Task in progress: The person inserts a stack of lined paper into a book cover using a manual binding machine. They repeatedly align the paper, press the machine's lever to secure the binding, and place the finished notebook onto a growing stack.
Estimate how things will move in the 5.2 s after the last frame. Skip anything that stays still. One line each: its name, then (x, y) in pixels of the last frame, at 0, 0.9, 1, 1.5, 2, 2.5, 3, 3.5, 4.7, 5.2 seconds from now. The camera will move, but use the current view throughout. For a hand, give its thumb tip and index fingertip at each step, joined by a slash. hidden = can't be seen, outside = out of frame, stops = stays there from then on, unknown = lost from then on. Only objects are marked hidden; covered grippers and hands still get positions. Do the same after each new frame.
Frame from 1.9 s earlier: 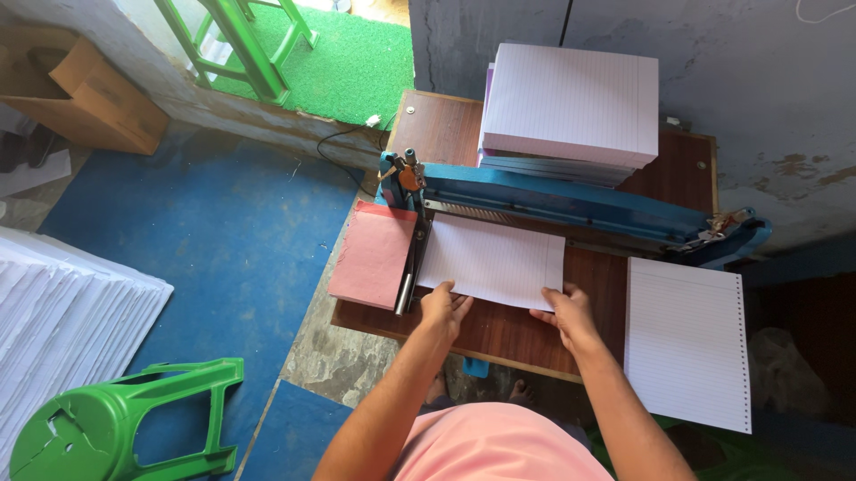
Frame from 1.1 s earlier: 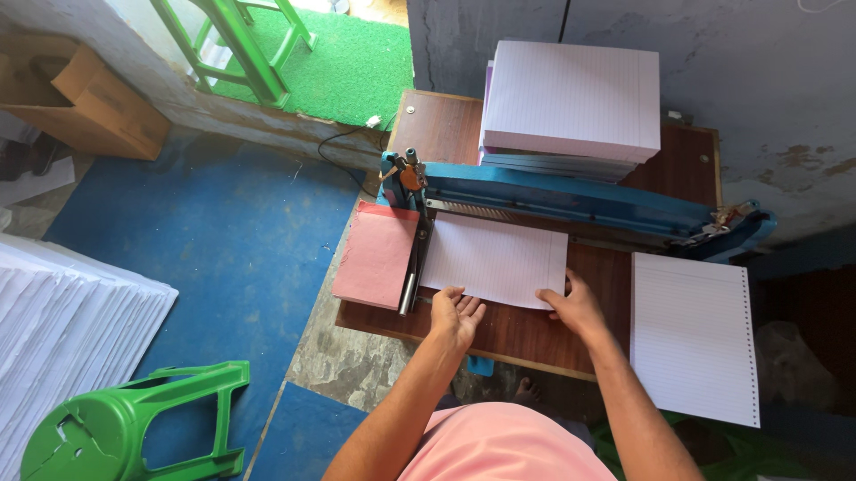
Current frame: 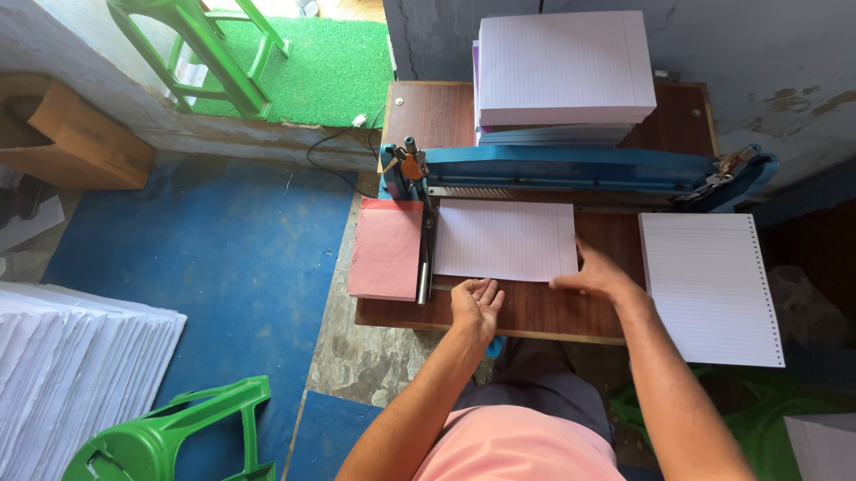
sheaf of white lined paper: (506, 240) (505, 241) (506, 241) (507, 239) (507, 240) (507, 240) (512, 262) (518, 262) (593, 215) (663, 280)
left hand: (479, 280)/(486, 276) (482, 283)/(490, 279) (482, 282)/(488, 278) (483, 280)/(488, 275) (483, 280)/(487, 276) (486, 273)/(489, 274) (489, 305)/(494, 308) (519, 312)/(514, 320) (563, 216)/(565, 210) (613, 268)/(609, 264)
right hand: (551, 286)/(563, 235) (570, 232)/(569, 215) (570, 233)/(569, 214) (570, 237)/(571, 215) (571, 238)/(571, 217) (573, 235)/(573, 214) (586, 271)/(591, 278) (587, 282)/(587, 284) (629, 245)/(621, 231) (708, 290)/(697, 277)

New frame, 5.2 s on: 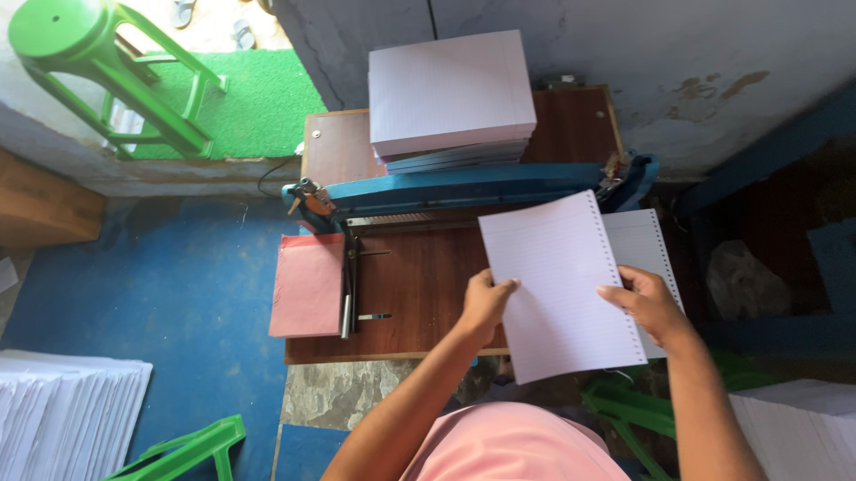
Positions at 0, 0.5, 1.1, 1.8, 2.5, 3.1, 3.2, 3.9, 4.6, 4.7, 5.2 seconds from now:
sheaf of white lined paper: (562, 286) (635, 293) (634, 286) (631, 283) (632, 283) (588, 286) stops
left hand: (515, 280)/(513, 275) (577, 287)/(575, 286) (577, 281)/(563, 270) (573, 283)/(566, 268) (578, 277)/(565, 267) (492, 248)/(486, 239) (474, 248)/(471, 240) (447, 237)/(446, 231) (438, 199)/(442, 193) (421, 172)/(420, 163) (375, 104)/(374, 100)
right hand: (601, 291)/(595, 279) (667, 300)/(671, 285) (663, 293)/(676, 276) (655, 282)/(670, 256) (669, 256)/(679, 254) (557, 175)/(568, 151) (522, 153)/(529, 128) (475, 126)/(477, 115) (476, 115)/(476, 109) stops

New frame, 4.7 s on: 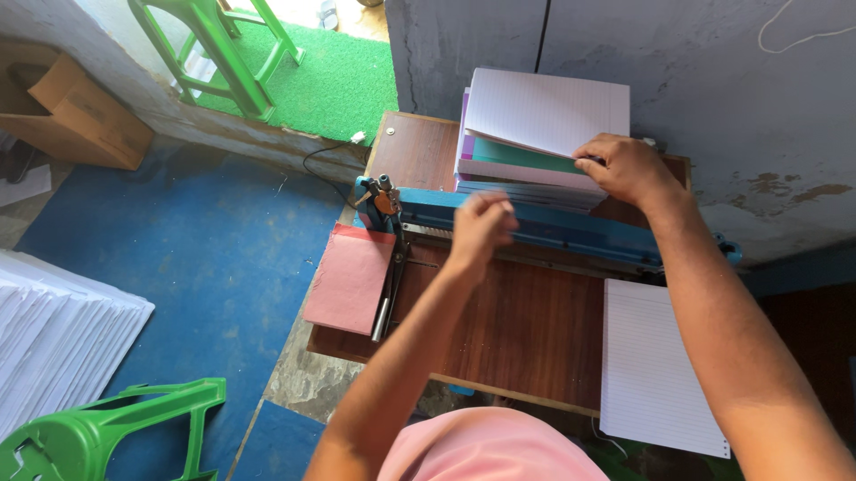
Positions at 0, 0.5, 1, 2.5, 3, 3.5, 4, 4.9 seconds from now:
sheaf of lined paper with teal cover: (548, 115) (549, 115) (558, 113) (522, 286) (519, 289) (521, 288) (522, 288) (512, 297)
left hand: (506, 205)/(505, 195) (478, 127)/(478, 123) (490, 112)/(490, 108) (445, 278)/(453, 268) (442, 275)/(449, 272) (442, 277)/(450, 274) (443, 273)/(449, 267) (418, 305)/(439, 304)
right hand: (577, 164)/(575, 156) (576, 164)/(576, 158) (622, 153)/(620, 150) (599, 300)/(593, 278) (597, 290)/(588, 283) (611, 294)/(608, 284) (614, 294)/(606, 285) (608, 335)/(600, 327)

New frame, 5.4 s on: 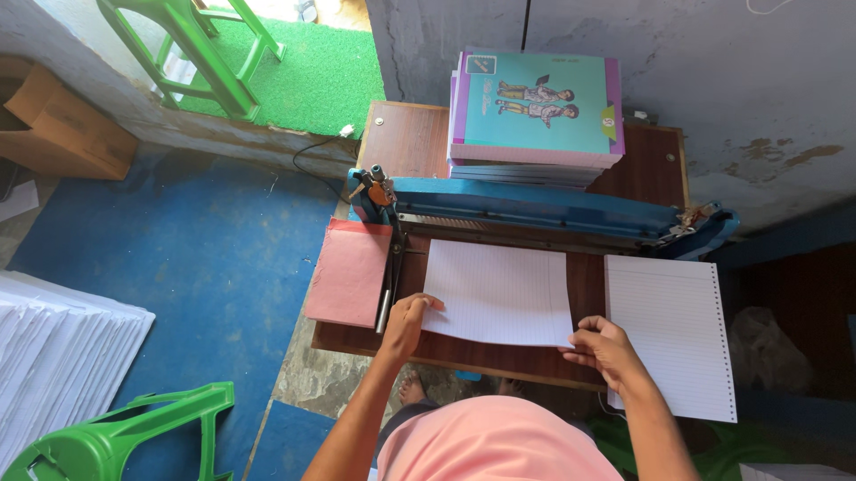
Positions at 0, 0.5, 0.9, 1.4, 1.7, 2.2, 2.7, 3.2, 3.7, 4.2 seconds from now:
sheaf of lined paper with teal cover: (498, 293) (498, 277) (484, 273) (470, 270) stops
left hand: (422, 301)/(439, 310) (433, 276)/(443, 281) (449, 290)/(446, 290) (454, 309)/(459, 310) (452, 300)/(456, 300) (448, 300)/(454, 296) (449, 306)/(455, 299) (444, 311)/(456, 308) stops
right hand: (573, 333)/(575, 327) (569, 314)/(565, 306) (552, 308)/(549, 299) (539, 303)/(537, 295) (540, 303)/(541, 290) (532, 277)/(532, 267) (529, 272)/(534, 261) (531, 268)/(537, 256) stops

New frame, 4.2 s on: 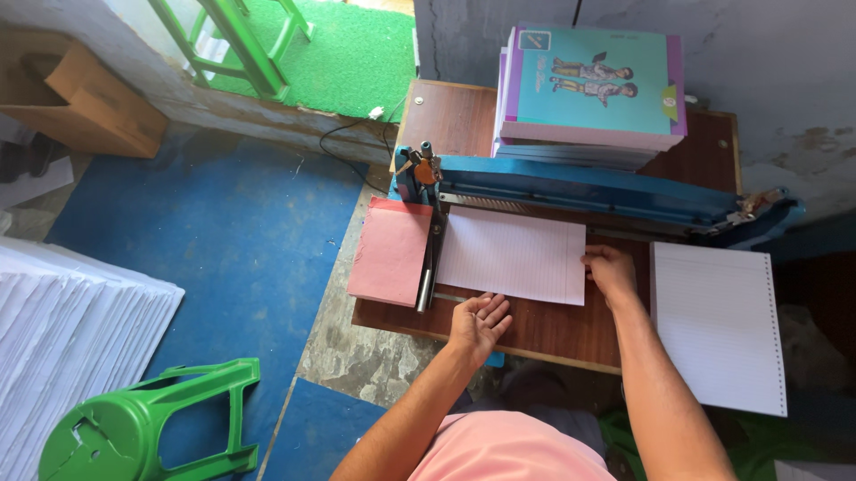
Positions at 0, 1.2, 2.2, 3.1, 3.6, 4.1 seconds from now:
sheaf of lined paper with teal cover: (512, 255) (512, 254) (514, 255) (543, 272) (634, 246) (671, 304)
left hand: (486, 299)/(493, 291) (486, 299)/(492, 292) (490, 309)/(500, 305) (531, 306)/(538, 288) (584, 257)/(590, 242) (619, 293)/(616, 291)
right hand: (581, 252)/(579, 245) (579, 259)/(578, 247) (577, 259)/(582, 250) (616, 293)/(610, 282) (660, 271)/(647, 258) (725, 314)/(720, 307)

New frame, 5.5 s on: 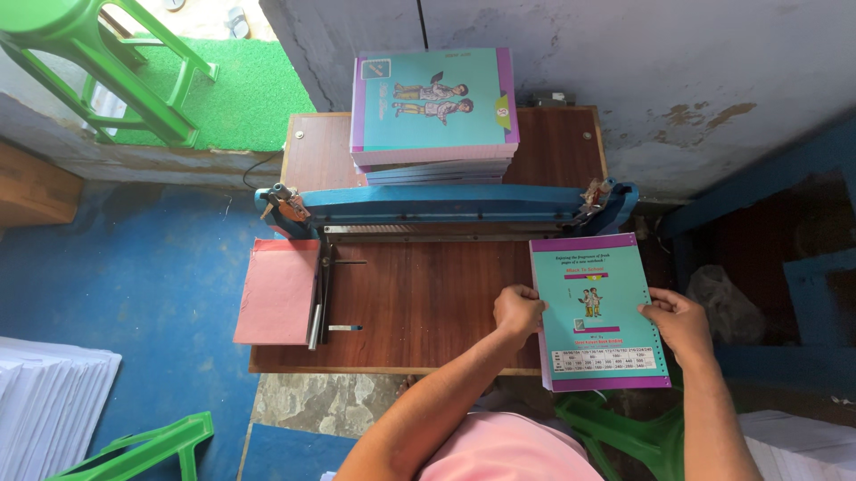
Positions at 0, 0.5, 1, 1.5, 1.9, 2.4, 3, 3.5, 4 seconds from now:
sheaf of lined paper with teal cover: (597, 311) (595, 311) (594, 311) (566, 308) stops
left hand: (544, 305)/(537, 300) (542, 303)/(535, 293) (548, 303)/(535, 291) (416, 213)/(416, 201) (364, 163)/(340, 111) (367, 156)/(361, 131) (360, 161)/(356, 124) (360, 154)/(356, 125) (358, 149)/(354, 120)
right hand: (638, 308)/(643, 291) (639, 291)/(637, 291) (652, 276)/(649, 284) (533, 175)/(544, 153) (459, 151)/(461, 125) (455, 146)/(454, 130) (457, 139)/(457, 132) stops

